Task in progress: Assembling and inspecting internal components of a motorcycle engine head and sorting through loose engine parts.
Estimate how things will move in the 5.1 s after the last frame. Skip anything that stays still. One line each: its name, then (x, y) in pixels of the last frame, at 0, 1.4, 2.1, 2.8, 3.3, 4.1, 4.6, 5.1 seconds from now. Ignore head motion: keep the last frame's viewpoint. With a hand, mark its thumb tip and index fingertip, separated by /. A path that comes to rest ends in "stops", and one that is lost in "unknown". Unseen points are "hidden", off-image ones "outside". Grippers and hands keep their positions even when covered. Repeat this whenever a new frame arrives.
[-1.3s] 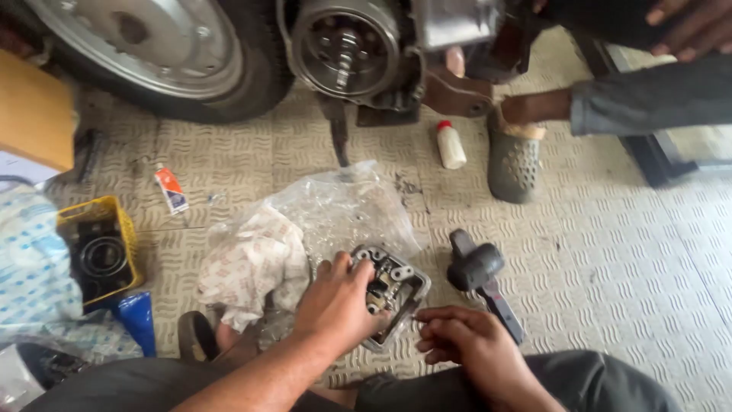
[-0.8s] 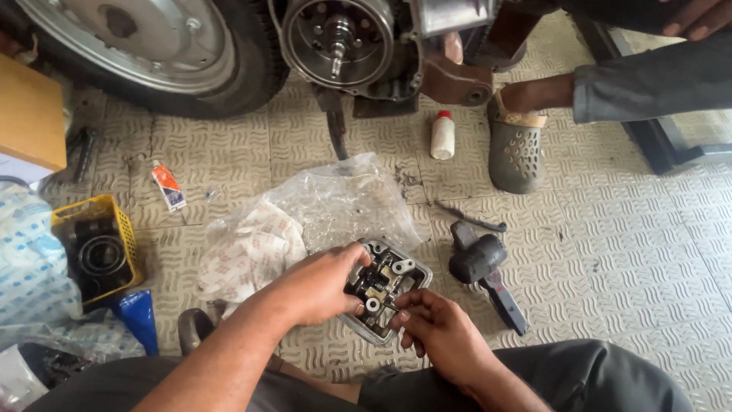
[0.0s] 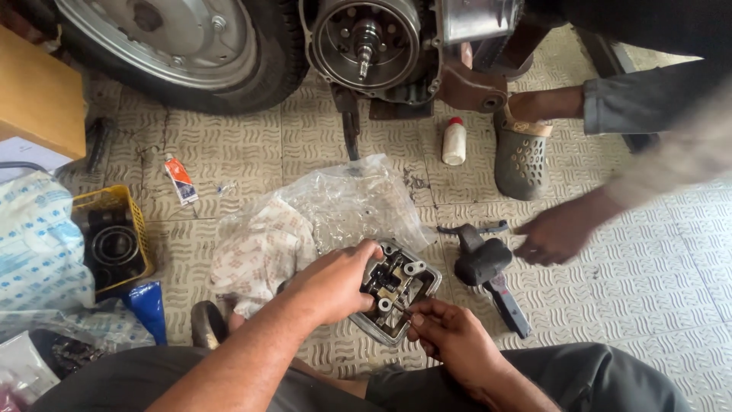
thin dark metal rod: (406, 312) (443, 329) (466, 291) (451, 277) (453, 277) (419, 295) stops
shiny steel rocker shaft: hidden hidden (445, 290) (427, 292) (428, 294) (388, 267) (368, 254) (368, 249)
left hand: (373, 309)/(377, 261) (415, 316)/(418, 316) (436, 298)/(433, 293) (436, 303)/(435, 285) (431, 303)/(431, 288) (392, 240)/(393, 245) (383, 261)/(362, 251) (381, 259)/(362, 243)
right hand: (414, 318)/(407, 316) (469, 354)/(461, 344) (484, 304)/(468, 304) (459, 293)/(454, 287) (460, 294)/(455, 288) (432, 306)/(431, 304) (426, 298)/(425, 289) (439, 304)/(433, 301)

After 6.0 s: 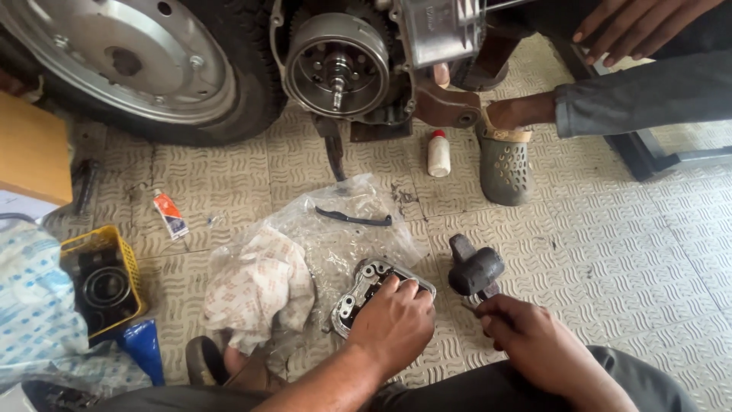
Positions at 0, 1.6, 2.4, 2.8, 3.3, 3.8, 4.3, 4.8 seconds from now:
thin dark metal rod: (471, 307) hidden (447, 324) stops
shiny steel rocker shaft: hidden hidden (346, 283) (358, 277) (387, 275) (392, 286) (399, 290) (409, 324)
shiny steel rocker shaft: hidden hidden (373, 284) (388, 277) (368, 260) (375, 262) (375, 268) (343, 257)
left hand: (412, 322)/(408, 319) (512, 359)/(518, 371) (362, 256)/(372, 274) (370, 254)/(387, 271) (381, 242)/(399, 271) (397, 258)/(406, 284) (401, 276)/(399, 295) (352, 264)/(344, 274)
right hand: (479, 320)/(479, 315) (490, 301)/(499, 296) (431, 303)/(431, 288) (408, 307)/(409, 291) (403, 311)/(411, 299) (409, 294)/(404, 267) (414, 295)/(417, 285) (430, 337)/(436, 326)

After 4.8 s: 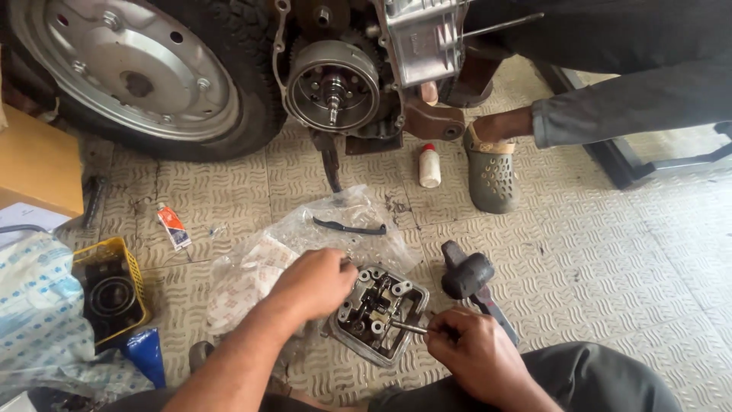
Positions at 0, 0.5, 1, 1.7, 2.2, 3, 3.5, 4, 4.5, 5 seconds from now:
thin dark metal rod: (446, 330) (446, 330) (446, 330) (446, 330) (446, 330) (446, 330) (446, 330) (428, 335) (403, 341) (402, 341)
shiny steel rocker shaft: (409, 327) (405, 329) (399, 335) (385, 344) hidden hidden hidden hidden hidden hidden
shiny steel rocker shaft: (345, 264) (353, 275) (361, 286) hidden hidden (345, 293) (317, 244) (333, 272) (343, 287) (343, 287)
left hand: (354, 271)/(346, 281) (354, 286)/(340, 286) (357, 295)/(341, 296) (349, 302)/(342, 302) (347, 303)/(342, 303) (344, 305)/(344, 307) (338, 250)/(341, 261) (353, 274)/(341, 277) (358, 290)/(344, 297) (358, 290)/(346, 294)
right hand: (430, 339)/(435, 329) (424, 340)/(430, 340) (412, 348)/(417, 342) (389, 329)/(397, 334) (385, 337)/(399, 333) (386, 335)/(396, 338) (464, 312)/(472, 307) (451, 341)/(448, 337) (412, 353)/(408, 348) (409, 350)/(404, 346)

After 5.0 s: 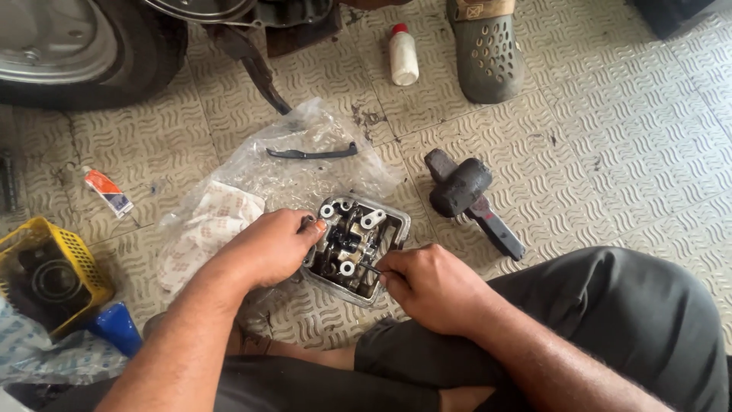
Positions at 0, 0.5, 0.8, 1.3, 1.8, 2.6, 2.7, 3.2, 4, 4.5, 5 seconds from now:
shiny steel rocker shaft: (305, 223) (309, 227) (315, 229) (316, 229) (319, 229) (323, 227) (323, 226) hidden hidden hidden (315, 241)
left hand: (321, 224)/(314, 229) (325, 228)/(319, 234) (333, 232)/(324, 236) (336, 230)/(327, 236) (336, 230)/(322, 238) (336, 231)/(318, 249) (338, 230)/(320, 249) (339, 229)/(320, 251) (333, 284)/(324, 268) (323, 273)/(326, 270) (333, 250)/(321, 239)
right hand: (383, 279)/(379, 275) (372, 274)/(371, 271) (401, 280)/(399, 275) (391, 281)/(394, 282) (374, 280)/(378, 279) (388, 284)/(391, 281) stops

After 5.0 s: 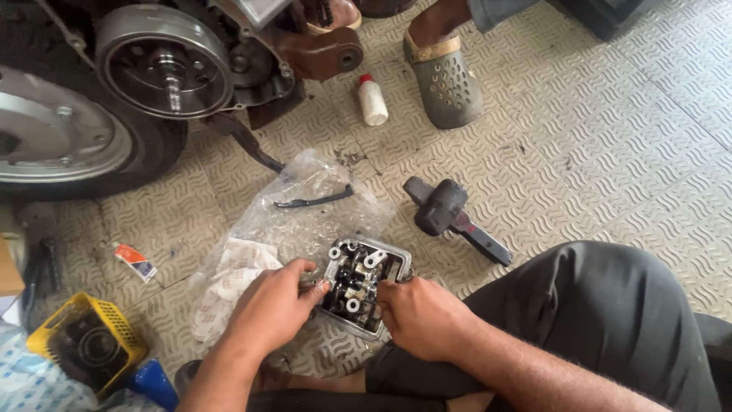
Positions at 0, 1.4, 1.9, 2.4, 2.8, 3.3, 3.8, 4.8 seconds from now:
thin dark metal rod: hidden hidden (397, 263) (396, 261) (395, 266) (408, 260) (407, 279) (383, 272)
shiny steel rocker shaft: (309, 282) (316, 261) (353, 274) (355, 271) (351, 279) (380, 275) (377, 282) hidden
left hand: (327, 288)/(316, 279) (322, 268)/(315, 257) (353, 288)/(358, 270) (355, 283)/(363, 272) (354, 290)/(357, 268) (328, 269)/(328, 252) (326, 277)/(322, 249) (326, 280)/(325, 249)
right hand: (384, 311)/(390, 309) (395, 299)/(397, 296) (373, 281)/(372, 277) (364, 282)/(363, 277) (372, 284)/(376, 281) (398, 271)/(411, 272) (391, 293)/(411, 293) (368, 284)/(387, 280)

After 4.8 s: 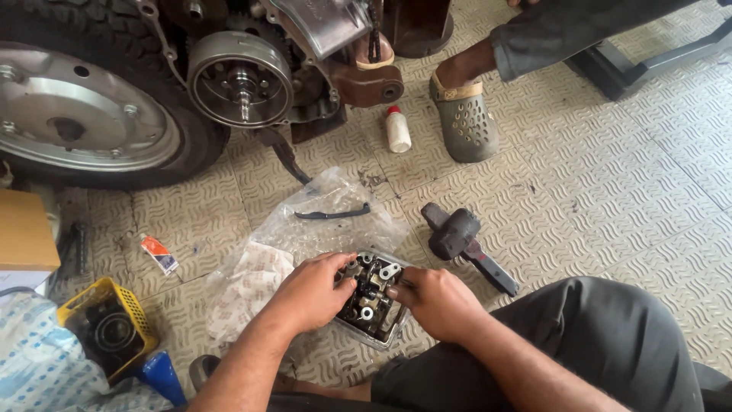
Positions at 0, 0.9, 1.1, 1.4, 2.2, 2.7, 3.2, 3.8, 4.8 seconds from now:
metal engine cylinder head: (373, 298) (371, 296) (371, 293) (374, 297) (377, 299) (379, 321) (371, 327) (372, 325) (364, 334)
thin dark metal rod: (406, 283) (409, 278) (406, 277) (409, 284) (422, 316) (433, 341) (429, 344) (427, 344) hidden
left hand: (352, 284)/(352, 256) (355, 275)/(349, 252) (360, 280)/(350, 252) (368, 286)/(357, 253) (372, 314)/(345, 245) (378, 314)/(378, 277) (382, 317)/(368, 274) (379, 315)/(372, 274) (378, 333)/(369, 270)
right hand: (391, 292)/(408, 292) (392, 287)/(410, 286) (395, 284)/(406, 284) (399, 289)/(409, 288) (419, 247)/(420, 233) (405, 276)/(405, 263) (396, 284)/(397, 278) (393, 284)/(397, 279) (384, 319)/(382, 308)

